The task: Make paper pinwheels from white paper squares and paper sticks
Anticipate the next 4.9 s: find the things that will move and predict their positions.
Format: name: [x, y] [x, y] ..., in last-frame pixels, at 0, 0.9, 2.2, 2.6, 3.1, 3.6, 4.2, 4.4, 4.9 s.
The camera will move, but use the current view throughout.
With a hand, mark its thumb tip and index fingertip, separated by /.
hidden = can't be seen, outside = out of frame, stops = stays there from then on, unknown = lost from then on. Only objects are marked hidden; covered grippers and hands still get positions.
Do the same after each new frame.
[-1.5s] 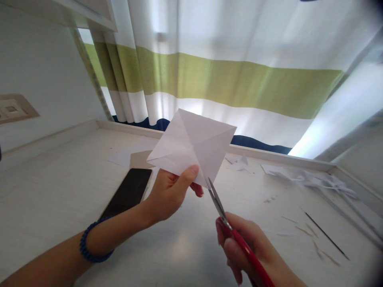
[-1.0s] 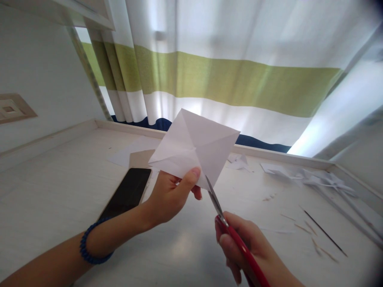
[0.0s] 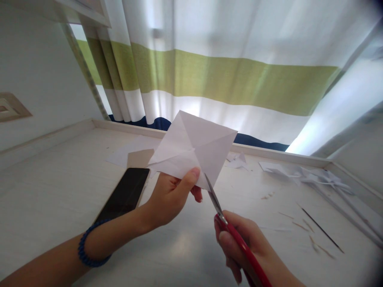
white paper square: [193, 148] [192, 149] [195, 152] [199, 158] [202, 163] stops
left hand: [196, 170]/[202, 198] [197, 169]/[201, 199] [198, 172]/[203, 203] [202, 178]/[204, 210] [205, 184]/[205, 217] stops
right hand: [213, 233]/[221, 247] [210, 230]/[222, 249] [212, 232]/[222, 246] [217, 235]/[222, 243] [220, 232]/[217, 243] [219, 227]/[221, 243] [214, 228]/[221, 244] stops

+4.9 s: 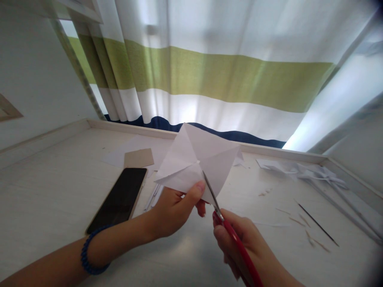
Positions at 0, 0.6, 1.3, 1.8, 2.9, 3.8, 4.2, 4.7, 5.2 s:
left hand: [202, 182]/[202, 216] [195, 175]/[200, 204] [196, 177]/[198, 206] [196, 179]/[197, 209] [196, 177]/[197, 210] [197, 179]/[199, 210] [197, 179]/[198, 211] [198, 179]/[200, 212] [192, 177]/[200, 196]
right hand: [208, 226]/[216, 241] [206, 231]/[216, 241] [208, 231]/[218, 246] [208, 231]/[222, 248] [208, 235]/[220, 246] [207, 227]/[220, 245] [206, 230]/[218, 246] stops

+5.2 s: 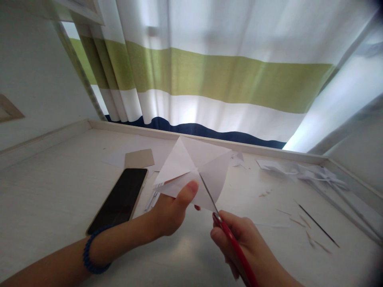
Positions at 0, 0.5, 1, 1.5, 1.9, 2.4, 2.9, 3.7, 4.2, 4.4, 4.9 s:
white paper square: [196, 169] [192, 166] [177, 145] [205, 183] [219, 167] [215, 171] [191, 142] [194, 148] [195, 151] stops
red-handled scissors: [221, 222] [214, 223] [239, 190] [249, 187] [274, 181] [257, 195] [230, 213] [224, 218] stops
left hand: [192, 178]/[200, 197] [187, 161]/[193, 162] [179, 150]/[180, 142] [208, 189]/[211, 191] [220, 205]/[226, 191] [219, 195]/[220, 212] [200, 166]/[207, 181] [208, 174]/[210, 184] [208, 178]/[210, 193] [208, 178]/[209, 196] [208, 178]/[210, 199]
right hand: [204, 231]/[219, 247] [203, 252]/[213, 242] [221, 191]/[226, 200] [225, 196]/[231, 193] [243, 182]/[249, 182] [229, 194]/[234, 196] [216, 223]/[210, 216] [222, 222]/[206, 218] [222, 222]/[209, 231] [220, 222]/[210, 233] [222, 224]/[211, 234]

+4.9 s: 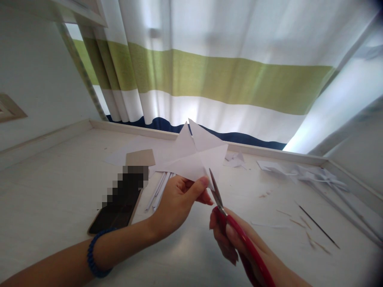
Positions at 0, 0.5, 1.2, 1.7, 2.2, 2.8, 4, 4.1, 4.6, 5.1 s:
white paper square: [196, 151] [196, 152] [195, 152] [195, 153] [194, 153] [194, 152] [188, 157] [189, 157] [191, 160] [191, 161]
left hand: [209, 178]/[211, 199] [209, 179]/[210, 198] [208, 178]/[210, 200] [208, 177]/[210, 200] [208, 177]/[210, 201] [207, 177]/[211, 202] [199, 175]/[207, 185] [198, 176]/[206, 184] [200, 181]/[208, 197] [199, 181]/[207, 211]
right hand: [223, 223]/[212, 234] [222, 224]/[214, 235] [221, 224]/[212, 232] [220, 222]/[208, 227] unknown

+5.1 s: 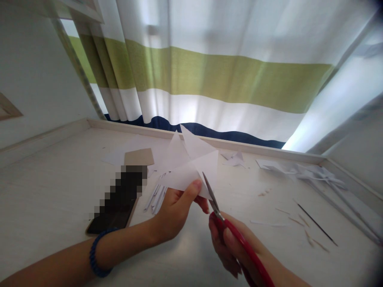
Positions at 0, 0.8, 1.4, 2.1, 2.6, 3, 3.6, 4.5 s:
white paper square: [190, 160] [191, 160] [191, 160] [188, 162] [189, 163] [191, 164] [192, 166] [193, 167]
left hand: [198, 180]/[206, 210] [200, 180]/[207, 204] [200, 180]/[207, 203] [190, 177]/[199, 205] [192, 177]/[199, 207] [194, 177]/[199, 209] [196, 179]/[201, 211] [197, 181]/[201, 210]
right hand: [217, 225]/[214, 244] [215, 229]/[220, 248] [216, 228]/[222, 250] [211, 232]/[216, 248] [212, 232]/[214, 247] [214, 230]/[213, 246] [217, 230]/[219, 248] [214, 228]/[215, 248]

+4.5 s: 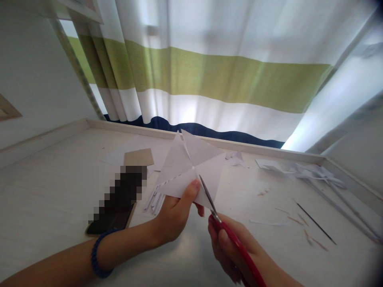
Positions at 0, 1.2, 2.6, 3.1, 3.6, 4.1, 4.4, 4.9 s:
white paper square: [193, 167] [192, 168] [191, 169] [192, 170] [192, 170] [191, 170] [191, 171] [200, 172]
red-handled scissors: [220, 223] [220, 223] [219, 224] [219, 225] [220, 225] [220, 225] [219, 225] [252, 189]
left hand: [196, 181]/[201, 210] [194, 181]/[200, 211] [191, 182]/[198, 209] [192, 184]/[198, 209] [193, 184]/[198, 209] [192, 184]/[197, 208] [191, 183]/[197, 209] [197, 181]/[195, 195]
right hand: [214, 228]/[215, 248] [211, 226]/[219, 249] [208, 231]/[212, 245] [209, 232]/[214, 248] [207, 230]/[216, 252] [204, 233]/[216, 251] [205, 234]/[212, 249] [231, 192]/[236, 194]

